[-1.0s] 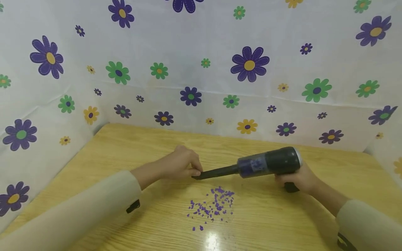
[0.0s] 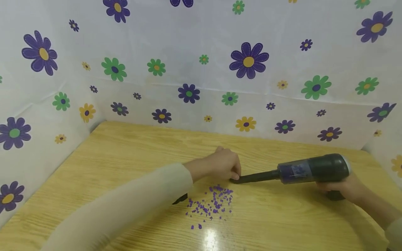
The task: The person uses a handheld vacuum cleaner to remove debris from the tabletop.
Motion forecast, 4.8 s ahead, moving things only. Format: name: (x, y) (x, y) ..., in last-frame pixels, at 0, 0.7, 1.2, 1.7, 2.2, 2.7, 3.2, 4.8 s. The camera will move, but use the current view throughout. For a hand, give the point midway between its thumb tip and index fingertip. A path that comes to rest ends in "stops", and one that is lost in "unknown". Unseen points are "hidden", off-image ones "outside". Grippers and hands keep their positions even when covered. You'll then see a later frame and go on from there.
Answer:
black handheld vacuum cleaner: (306, 171) (304, 180) (293, 176) (286, 171) (279, 167) (283, 170) (296, 175) (265, 172)
left hand: (230, 175) (227, 184) (218, 182) (215, 178) (210, 177) (213, 182) (222, 186) (197, 185)
right hand: (303, 177) (304, 185) (294, 182) (288, 177) (283, 174) (287, 177) (299, 183) (271, 176)

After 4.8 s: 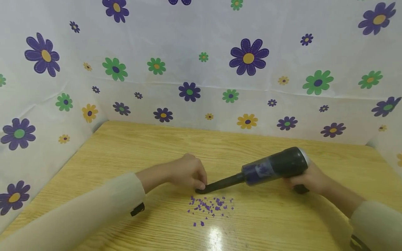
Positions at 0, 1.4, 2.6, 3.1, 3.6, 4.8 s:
black handheld vacuum cleaner: (267, 169) (257, 175) (284, 189) (321, 192) (305, 188) (290, 184)
left hand: (199, 183) (190, 200) (207, 209) (235, 198) (225, 199) (214, 197)
right hand: (273, 174) (262, 172) unknown

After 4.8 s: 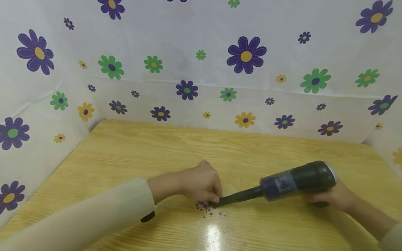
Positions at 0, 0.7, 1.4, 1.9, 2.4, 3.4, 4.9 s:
black handheld vacuum cleaner: (288, 183) (277, 183) (267, 173) (279, 174) (298, 178) (279, 175) (297, 185)
left hand: (211, 196) (203, 199) (197, 188) (208, 189) (221, 190) (207, 190) (220, 204)

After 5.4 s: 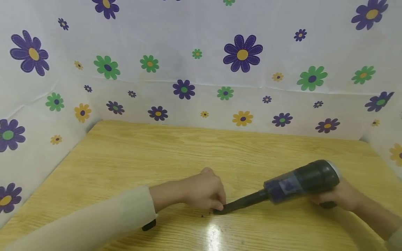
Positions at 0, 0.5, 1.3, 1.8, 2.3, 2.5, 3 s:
black handheld vacuum cleaner: (292, 183) (273, 181) (267, 170) (256, 156) (257, 152) (254, 150) (250, 151)
left hand: (216, 203) (200, 204) (193, 189) (187, 155) (189, 148) (188, 143) (186, 142)

